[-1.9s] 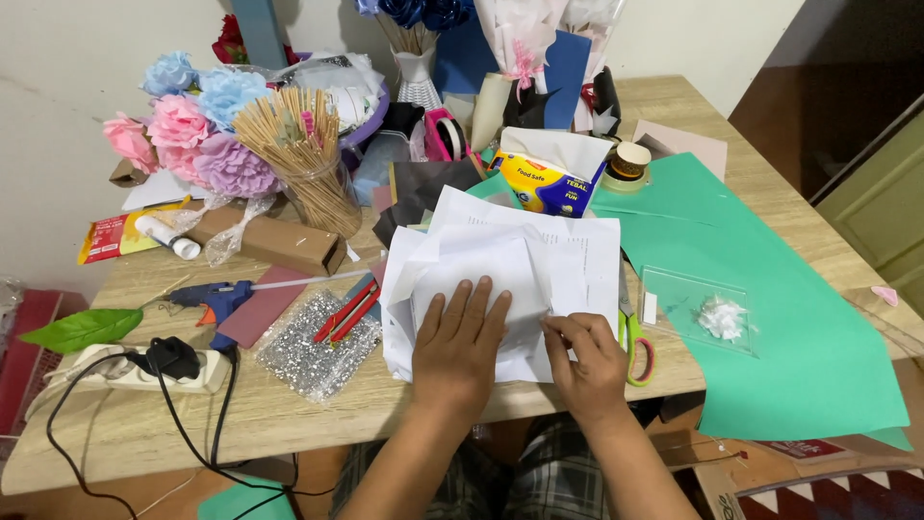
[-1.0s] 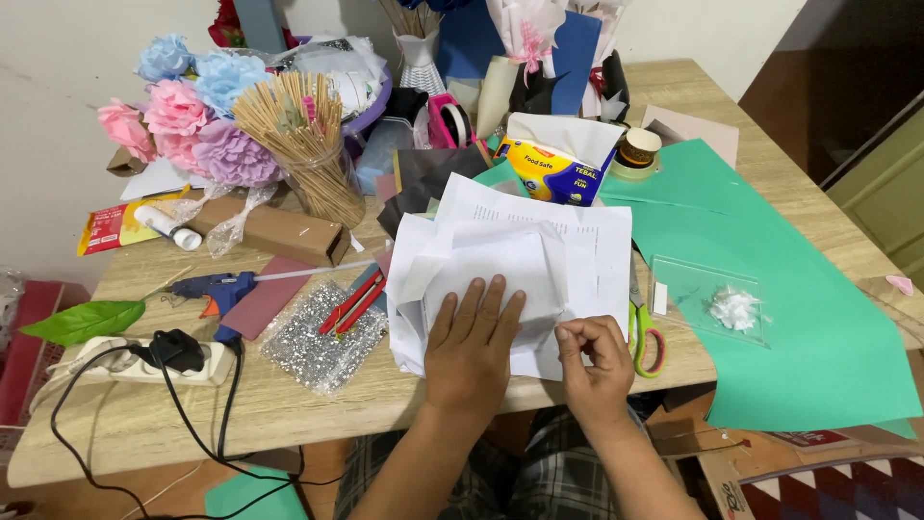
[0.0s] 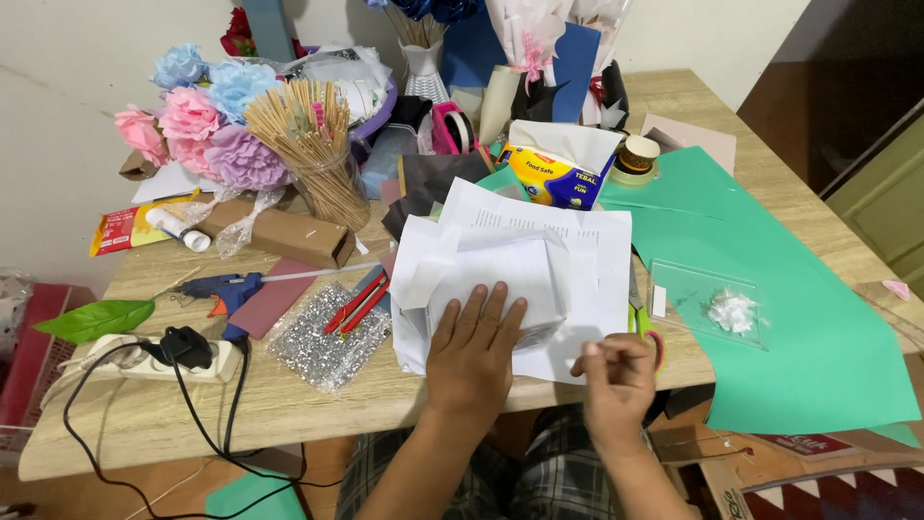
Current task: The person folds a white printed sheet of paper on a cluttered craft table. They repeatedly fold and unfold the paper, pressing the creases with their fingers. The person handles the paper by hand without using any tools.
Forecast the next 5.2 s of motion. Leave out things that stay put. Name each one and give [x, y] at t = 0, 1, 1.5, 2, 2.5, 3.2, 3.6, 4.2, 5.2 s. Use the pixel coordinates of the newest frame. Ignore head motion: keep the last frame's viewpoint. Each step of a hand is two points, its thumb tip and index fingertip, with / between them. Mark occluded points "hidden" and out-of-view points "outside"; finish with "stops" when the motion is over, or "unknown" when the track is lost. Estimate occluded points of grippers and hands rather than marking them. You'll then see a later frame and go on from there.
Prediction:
left hand: [516, 324]/[523, 303] [524, 323]/[523, 301] [522, 322]/[523, 302] [521, 328]/[524, 305] [559, 300]/[555, 302] [556, 298]/[548, 308] [561, 312]/[548, 273] [536, 326]/[544, 327] [542, 322]/[539, 326]
right hand: [590, 348]/[605, 348] [559, 328]/[549, 351] [562, 338]/[552, 359] [559, 343]/[548, 373] [558, 345]/[550, 362] [561, 348]/[549, 372] [604, 356]/[590, 351] [617, 342]/[649, 347] [644, 324]/[654, 309]

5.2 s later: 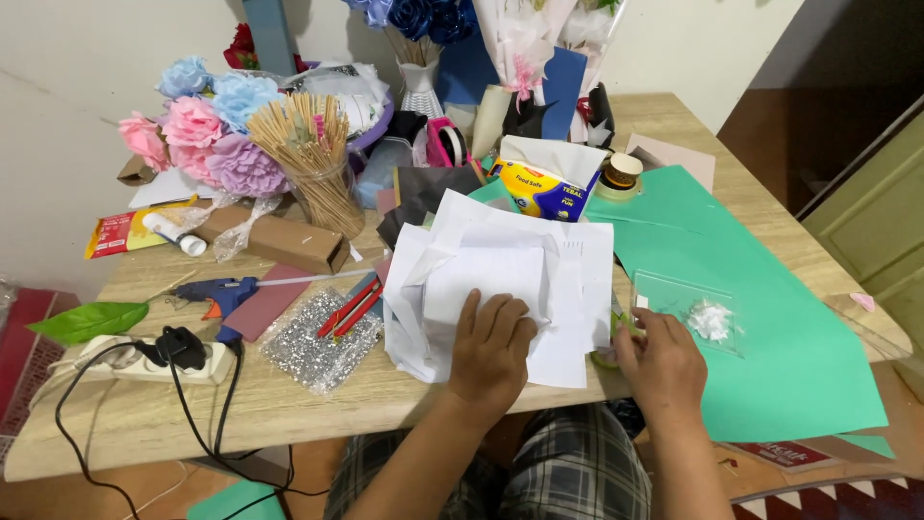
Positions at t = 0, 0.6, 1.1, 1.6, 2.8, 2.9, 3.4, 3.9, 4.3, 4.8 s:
left hand: [530, 323]/[528, 327] [501, 315]/[508, 297] [511, 313]/[513, 293] [511, 314]/[512, 295] [508, 316]/[513, 294] [509, 316]/[514, 294] [511, 315]/[514, 294] [510, 315]/[515, 294] [554, 328]/[515, 294] [545, 300]/[535, 295]
right hand: [628, 328]/[637, 314] [532, 332]/[539, 323] [532, 319]/[530, 321] [532, 330]/[531, 328] [565, 336]/[568, 340] [566, 339]/[569, 343] [562, 344]/[582, 315] [557, 329]/[559, 329] stops

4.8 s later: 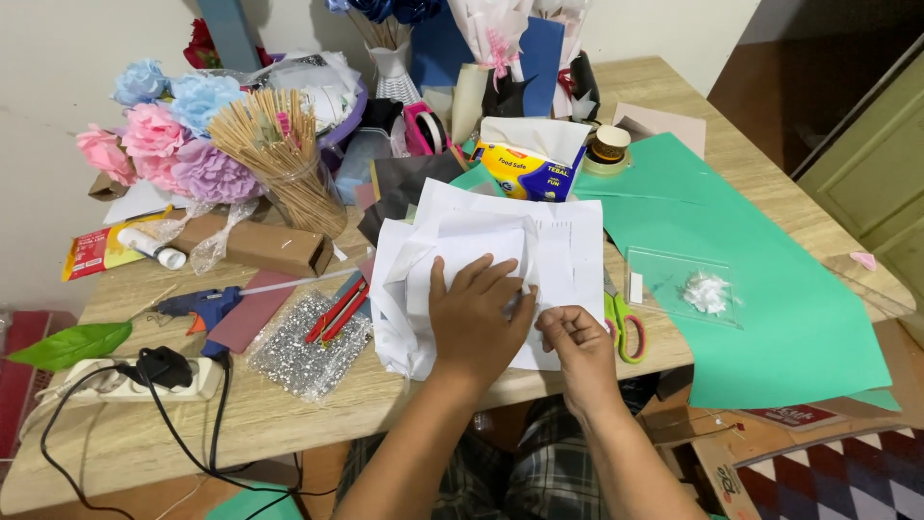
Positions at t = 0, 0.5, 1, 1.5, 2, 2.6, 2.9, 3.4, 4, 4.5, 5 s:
left hand: [530, 289]/[520, 285] [530, 290]/[520, 287] [527, 291]/[520, 287] [528, 288]/[517, 287] [527, 288]/[520, 292] [528, 291]/[521, 294] [528, 292]/[521, 295] [524, 327]/[512, 297] [404, 300]/[373, 266] [413, 332]/[402, 307] [438, 336]/[401, 289]
right hand: [544, 313]/[543, 318] [546, 316]/[545, 324] [548, 319]/[546, 326] [545, 328]/[546, 333] [544, 339]/[546, 344] [548, 341]/[549, 348] [547, 344]/[547, 352] [574, 346]/[597, 311] [547, 300]/[563, 277] [579, 295]/[578, 279] [522, 340]/[538, 291]

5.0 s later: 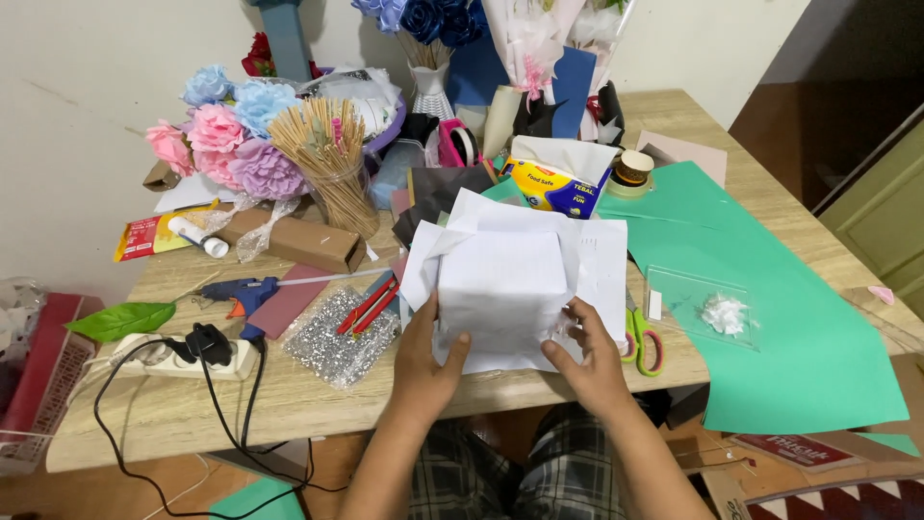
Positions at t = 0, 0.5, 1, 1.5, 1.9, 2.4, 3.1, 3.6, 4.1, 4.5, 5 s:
folded white paper: [501, 293] [520, 298] [521, 305] [512, 305] [514, 309] stops
left hand: [469, 333]/[436, 287] [492, 352]/[449, 290] [492, 349]/[450, 295] [484, 342]/[444, 294] [484, 348]/[439, 300] [533, 328]/[546, 267] [541, 331]/[540, 274] [540, 327]/[536, 271] [540, 332]/[537, 276] [541, 335]/[534, 279] [582, 334]/[543, 287]
right hand: [545, 345]/[562, 301] [553, 349]/[588, 289] [556, 344]/[613, 276] [571, 314]/[592, 272] [578, 296]/[574, 287] [591, 314]/[581, 307] [575, 311]/[573, 313] [592, 319]/[584, 319] [597, 324]/[600, 326] [603, 319]/[604, 322] [584, 332]/[592, 338]

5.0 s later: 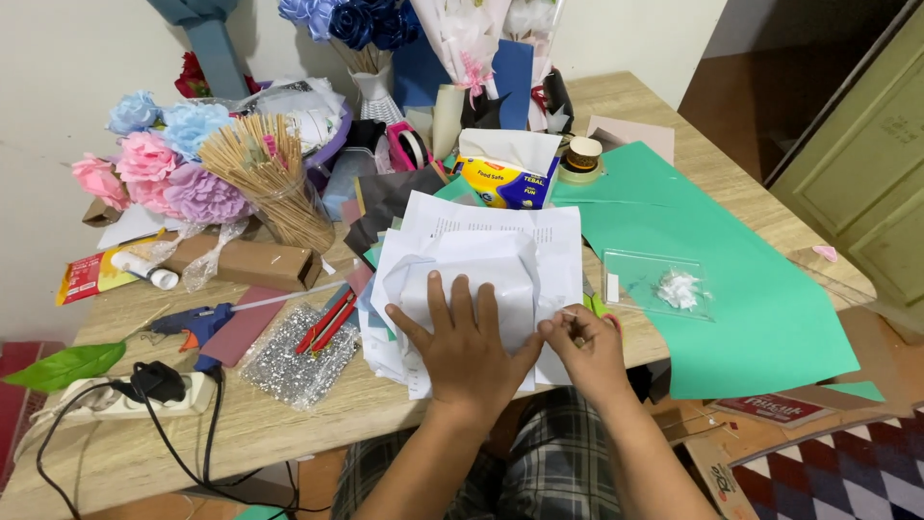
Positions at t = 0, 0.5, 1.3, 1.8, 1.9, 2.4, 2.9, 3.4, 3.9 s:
left hand: [534, 328]/[486, 286] [527, 334]/[487, 287] [532, 311]/[499, 285] [531, 305]/[503, 288] [531, 305]/[503, 287] [533, 296]/[500, 283] [527, 293]/[499, 275] [529, 293]/[500, 274] [530, 304]/[502, 264]
right hand: [540, 324]/[548, 329] [544, 317]/[538, 317] [538, 323]/[535, 325] [542, 329]/[545, 335] [547, 330]/[553, 339] [551, 355]/[557, 363] [678, 298]/[681, 298] [702, 311]/[679, 289] [673, 287]/[675, 283]

